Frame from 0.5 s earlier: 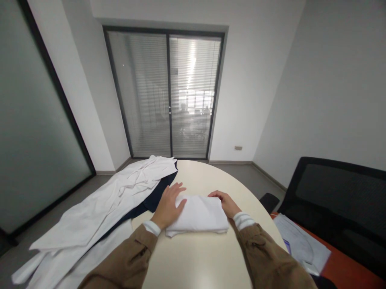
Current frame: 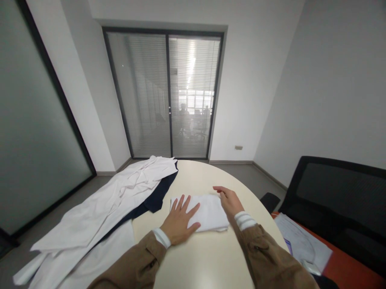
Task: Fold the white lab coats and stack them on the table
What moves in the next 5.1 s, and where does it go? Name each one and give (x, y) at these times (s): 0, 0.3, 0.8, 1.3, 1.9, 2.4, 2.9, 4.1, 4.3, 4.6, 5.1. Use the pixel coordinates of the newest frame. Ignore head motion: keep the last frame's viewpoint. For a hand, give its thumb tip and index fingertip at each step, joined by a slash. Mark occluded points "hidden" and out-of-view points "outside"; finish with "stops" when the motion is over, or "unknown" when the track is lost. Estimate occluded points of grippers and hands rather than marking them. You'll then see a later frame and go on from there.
folded white lab coat: (199, 213) (197, 213) (195, 213) (193, 214) (195, 212) (197, 206) (202, 201) (228, 181) stops
left hand: (199, 225)/(199, 204) (199, 224)/(197, 203) (197, 217)/(194, 201) (181, 199)/(187, 198) (195, 218)/(193, 202) (179, 206)/(184, 197) (177, 203)/(179, 194) (186, 211)/(185, 202) (183, 207)/(180, 198) (148, 183)/(143, 178) (137, 183)/(129, 175)
right hand: (218, 192)/(211, 188) (195, 208)/(195, 195) (194, 206)/(197, 195) (195, 206)/(197, 195) (198, 203)/(200, 193) (189, 226)/(182, 207) (193, 213)/(191, 200) (215, 182)/(218, 174) (210, 188)/(210, 180) (206, 194)/(204, 187) (205, 195)/(203, 187)

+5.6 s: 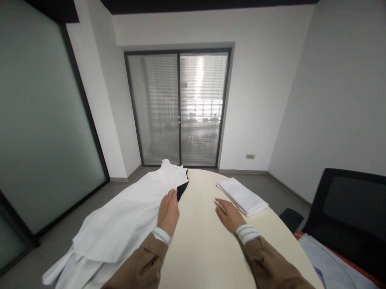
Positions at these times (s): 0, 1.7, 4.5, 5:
loose white lab coat: (134, 217) (163, 229) (185, 220) (185, 219)
left hand: (173, 201)/(178, 190) (202, 208)/(206, 207) (152, 189)/(158, 185) (171, 195)/(169, 187)
right hand: (218, 208)/(216, 200) (215, 203)/(218, 197) (232, 188)/(229, 187) (212, 190)/(214, 179)

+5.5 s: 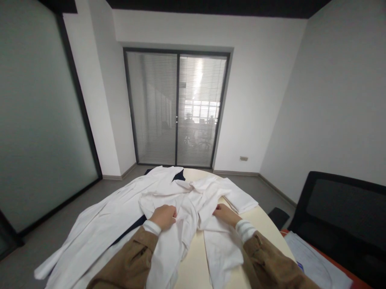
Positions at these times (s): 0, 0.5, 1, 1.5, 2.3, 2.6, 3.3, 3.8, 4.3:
loose white lab coat: (187, 214) (187, 206) (191, 209) (189, 203) (186, 202) (188, 204) (197, 227) (198, 229) (193, 229)
left hand: (174, 220)/(176, 219) (155, 195)/(156, 197) (188, 247)/(192, 212) (175, 201)/(178, 202) (171, 202)/(173, 201) (175, 201)/(175, 201) (188, 230)/(188, 230) (184, 223)/(184, 219) (169, 234)/(180, 218)
right hand: (211, 209)/(211, 209) (239, 177)/(236, 179) (209, 199)/(207, 198) (210, 206)/(207, 207) (199, 207)/(198, 209) (212, 201)/(211, 204) (224, 211)/(221, 208) (216, 214)/(213, 207) (208, 226)/(207, 224)

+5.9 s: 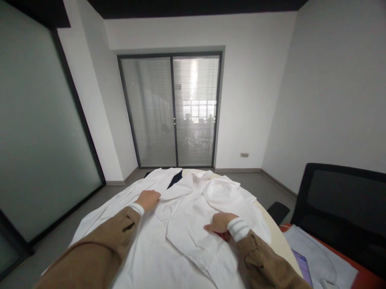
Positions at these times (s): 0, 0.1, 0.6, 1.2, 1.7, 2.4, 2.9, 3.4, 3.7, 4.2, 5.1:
loose white lab coat: (187, 227) (187, 227) (188, 226) (190, 222) (190, 219) (189, 222) (193, 224) (197, 225) (196, 224) (191, 223) (194, 225)
left hand: (158, 199)/(157, 200) (156, 194)/(154, 196) (167, 194)/(169, 190) (176, 188)/(176, 189) (163, 181)/(165, 182) (157, 185)/(158, 188) (174, 203)/(174, 193) (190, 225)/(191, 207) (191, 220)/(188, 204) (184, 209)/(177, 194) (182, 203)/(183, 201)
right hand: (205, 229)/(219, 238) (205, 229)/(217, 236) (206, 229)/(217, 236) (205, 226)/(217, 234) (204, 225)/(217, 231) (226, 250)/(230, 243) (224, 228)/(228, 223) (237, 184)/(240, 191) (236, 165)/(234, 172) (191, 187)/(193, 184) (222, 194)/(221, 192)

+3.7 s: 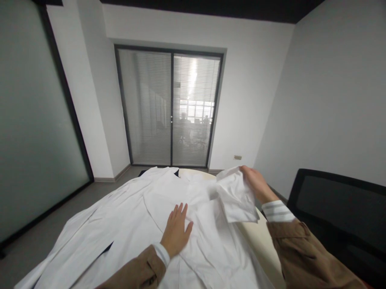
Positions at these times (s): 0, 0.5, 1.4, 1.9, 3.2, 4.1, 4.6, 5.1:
left hand: (190, 222)/(187, 206) (185, 212)/(177, 196) (182, 205)/(183, 203) (177, 206)/(179, 197) (161, 187)/(158, 186) (147, 199)/(147, 193) (146, 204)/(151, 199) (157, 210)/(160, 199)
right hand: (239, 168)/(236, 175) (193, 189)/(194, 186) (222, 196)/(220, 194) (234, 199)/(233, 200) (229, 204)/(225, 198) (235, 203)/(236, 199) (237, 205)/(233, 207) (238, 203)/(239, 205)

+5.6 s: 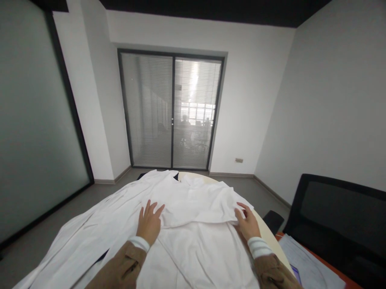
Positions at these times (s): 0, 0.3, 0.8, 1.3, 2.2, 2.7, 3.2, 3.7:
loose white lab coat: (194, 232) (193, 232) (193, 231) (191, 229) (187, 222) (186, 225) (183, 229) (184, 231)
left hand: (154, 219)/(163, 206) (155, 218)/(162, 211) (158, 206)/(156, 202) (157, 186)/(156, 186) (148, 181)/(147, 179) (159, 200)/(158, 197) (144, 202)/(144, 205) (145, 211)/(144, 211)
right hand: (236, 210)/(237, 205) (235, 212)/(233, 204) (234, 209)/(233, 203) (233, 194)/(233, 193) (223, 183)/(224, 179) (220, 207)/(222, 186) (226, 201)/(222, 194) (229, 205)/(228, 201)

